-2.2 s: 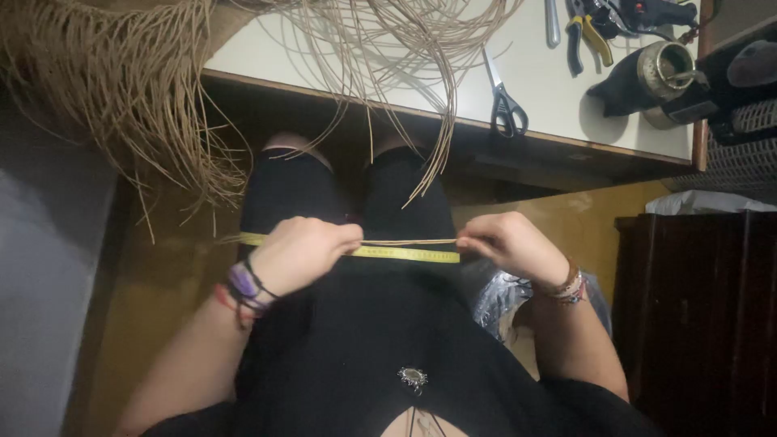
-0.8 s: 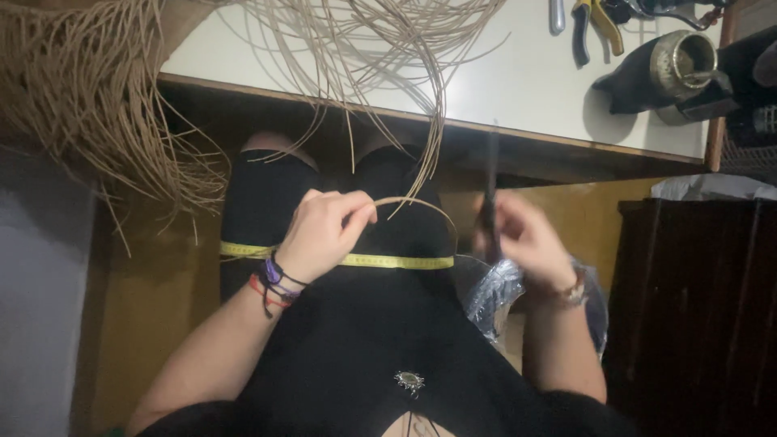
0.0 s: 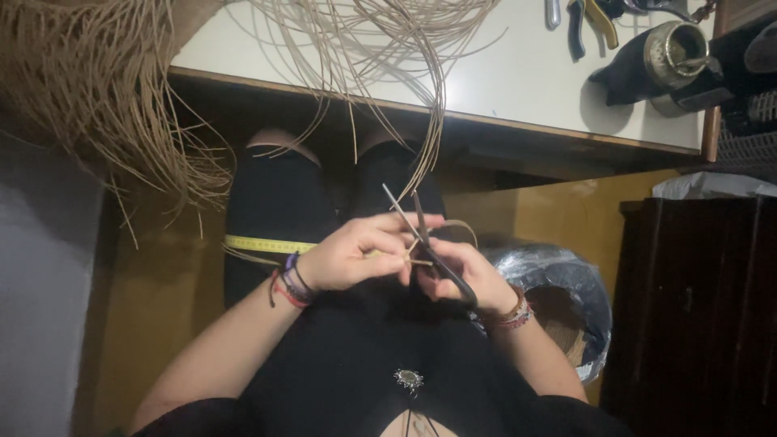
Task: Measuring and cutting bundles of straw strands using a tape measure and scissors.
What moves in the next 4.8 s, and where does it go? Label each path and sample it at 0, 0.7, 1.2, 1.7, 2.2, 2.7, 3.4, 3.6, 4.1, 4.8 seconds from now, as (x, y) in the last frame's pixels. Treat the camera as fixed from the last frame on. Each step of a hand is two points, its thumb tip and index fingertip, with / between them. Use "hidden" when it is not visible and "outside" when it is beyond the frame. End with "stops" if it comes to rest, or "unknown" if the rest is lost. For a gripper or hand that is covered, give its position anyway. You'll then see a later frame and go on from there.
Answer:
black-handled scissors: (426, 245) (478, 81) (476, 91) stops
small bundle of straw strands: (388, 252) (382, 236) (384, 190) (395, 197) (306, 192) (343, 201) (367, 226) (348, 223) (379, 249) (362, 253)
left hand: (406, 258)/(405, 278) (392, 249)/(396, 266) (377, 175)/(395, 175) (395, 190)/(412, 189) (156, 137)/(173, 127) (378, 240)/(332, 208) (275, 225)/(299, 224) (222, 208)/(220, 224) (373, 257)/(382, 246) (401, 256)/(405, 234)
right hand: (427, 293)/(416, 270) (491, 114)/(495, 92) (413, 206)/(398, 210) (395, 210)/(386, 200) (407, 228)/(404, 245) (395, 218)/(398, 230) (470, 238)/(458, 231) (479, 244)/(492, 249) (445, 250)/(436, 241) (414, 249)/(415, 244)

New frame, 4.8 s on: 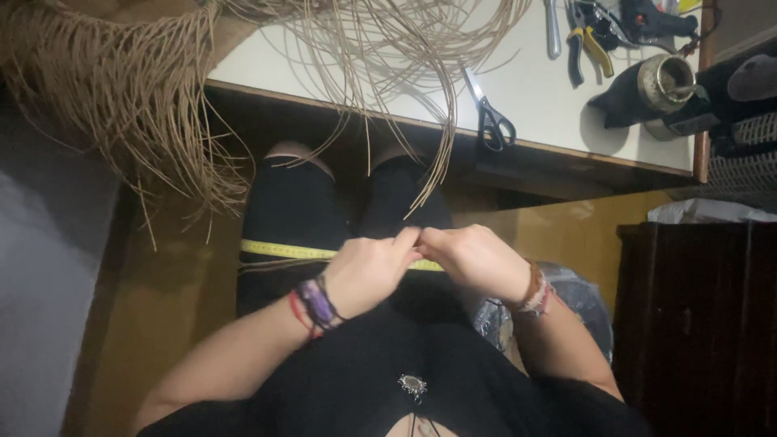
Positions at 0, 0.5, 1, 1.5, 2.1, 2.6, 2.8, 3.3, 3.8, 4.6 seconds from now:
black-handled scissors: (486, 109) (486, 109) (486, 109) (485, 105) (502, 182) (435, 232) (434, 238) (478, 195) (484, 102) (486, 109)
small bundle of straw strands: (376, 255) (379, 229) (384, 247) (406, 211) (383, 193) (393, 225) (400, 242) (402, 228) (409, 233) (398, 196)
left hand: (414, 257)/(418, 238) (289, 223)/(298, 223) (359, 251)/(361, 203) (421, 208)/(415, 223) (388, 190)/(389, 214) (403, 227)/(400, 249) (412, 248)/(408, 269) (407, 234)/(409, 251) (418, 241)/(415, 261) (400, 188)/(418, 183)
right hand: (425, 253)/(426, 249) (489, 240)/(475, 229) (451, 240)/(436, 229) (501, 139)/(507, 117) (493, 222)/(497, 184) (431, 276)/(420, 242) (438, 279)/(417, 251) (452, 228)/(459, 194) (494, 126)/(497, 109) (403, 207)/(391, 215)

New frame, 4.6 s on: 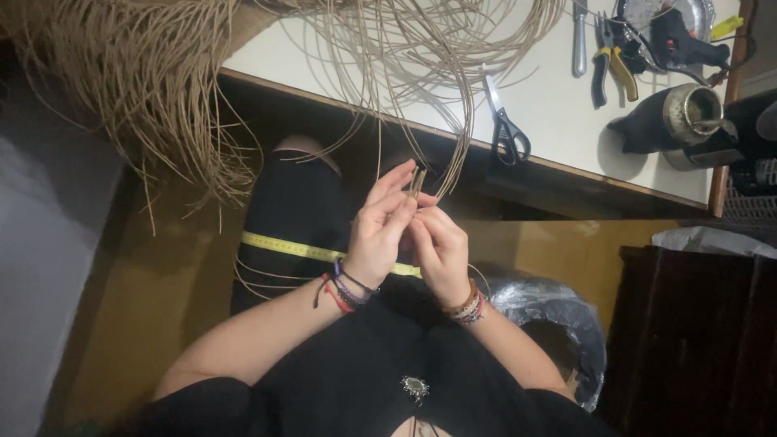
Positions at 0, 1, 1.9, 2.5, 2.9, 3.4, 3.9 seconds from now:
small bundle of straw strands: (409, 206) (308, 210) (369, 232) (405, 252) (375, 228) (392, 245) (377, 229)
left hand: (413, 199)/(431, 196) (129, 135)/(156, 129) (261, 222)/(267, 232) (393, 254)/(387, 260) (286, 224)/(281, 217) (369, 245)/(370, 244) (273, 213)/(276, 211)
right hand: (413, 218)/(400, 225) (423, 246)/(435, 268) (495, 256)/(481, 254) (466, 260)/(459, 251) (484, 252)/(477, 243) (473, 255)/(465, 250) (493, 251)/(491, 256)

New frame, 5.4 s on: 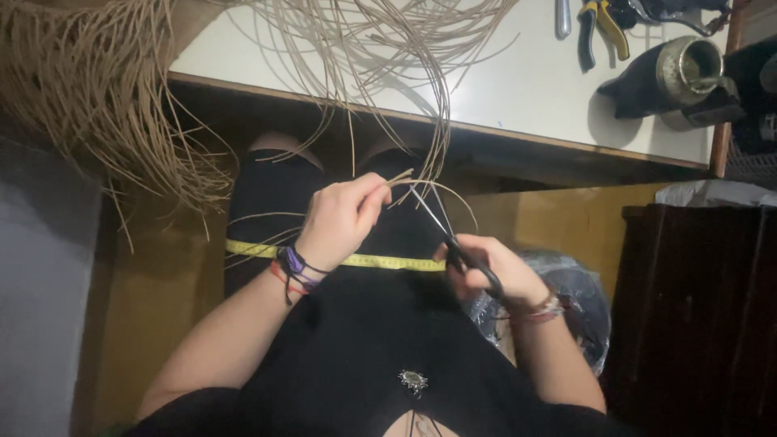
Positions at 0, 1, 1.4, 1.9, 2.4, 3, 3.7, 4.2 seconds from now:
black-handled scissors: (452, 243) (474, 188) (485, 81) stops
small bundle of straw strands: (379, 191) (392, 217) (392, 221) (372, 187) (377, 197) (397, 219) (397, 215) (349, 189)
left hand: (387, 191)/(385, 206) (400, 226)/(407, 243) (400, 231)/(410, 247) (370, 171)/(392, 172) (383, 191)/(398, 207) (408, 217)/(424, 224) (406, 220)/(414, 224) (317, 146)/(340, 157)
right hand: (468, 286)/(439, 265) (449, 223)/(456, 188) (498, 112)/(500, 96) (402, 217)/(392, 221) (422, 197)/(417, 178) (409, 202)/(407, 164) (400, 207)/(398, 165) (372, 223)/(366, 247)

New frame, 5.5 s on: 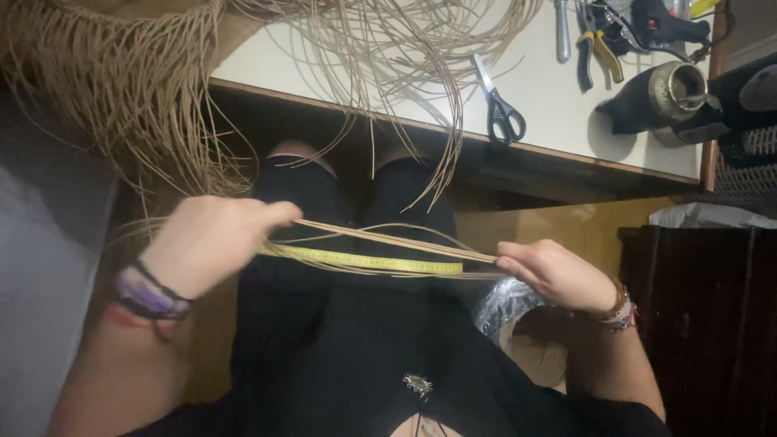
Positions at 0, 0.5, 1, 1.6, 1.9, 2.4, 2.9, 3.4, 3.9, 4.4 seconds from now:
black-handled scissors: (497, 102) (497, 102) (497, 102) (497, 102) (497, 102) (497, 102) (497, 102) (493, 106) (522, 171) (442, 223)
small bundle of straw strands: (382, 238) (384, 258) (378, 228) (396, 238) (380, 217) (398, 248) (417, 240) (405, 194) (383, 188) (401, 210)
left hand: (264, 222)/(290, 221) (440, 265)/(450, 217) (256, 216)/(281, 210) (372, 243)/(386, 241) (294, 213)/(297, 215) (417, 248)/(411, 250) (449, 234)/(444, 246) (418, 188)/(419, 209) (394, 182)/(398, 198) (413, 208)/(414, 221)
right hand: (502, 260)/(491, 261) (436, 253)/(433, 235) (519, 248)/(507, 239) (472, 254)/(465, 245) (493, 246)/(489, 237) (460, 248)/(457, 247) (457, 234)/(452, 233) (500, 144)/(510, 113) (512, 210)/(520, 177) (429, 262)/(426, 234)

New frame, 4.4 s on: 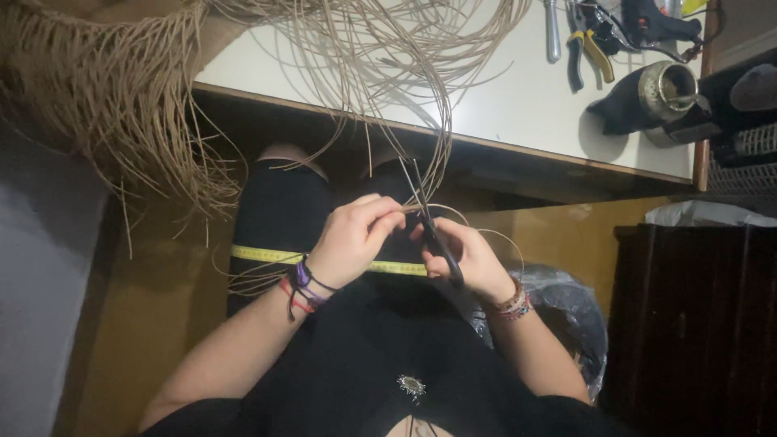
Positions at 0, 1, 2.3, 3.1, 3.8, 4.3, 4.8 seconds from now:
black-handled scissors: (430, 227) (480, 99) (482, 106) stops
small bundle of straw strands: (388, 215) (388, 222) (380, 192) (357, 250) (360, 240) (401, 257) (362, 227)
left hand: (400, 213)/(402, 226) (408, 227)/(412, 243) (378, 172)/(401, 184) (264, 191)/(159, 167) (220, 235)/(235, 232) (391, 267)/(393, 261) (314, 230)/(314, 206)
right hand: (418, 267)/(415, 238) (488, 131)/(493, 115) (388, 215)/(383, 232) (411, 268)/(427, 279) (495, 259)/(481, 259) (445, 265)/(442, 261) (461, 250)/(461, 246)

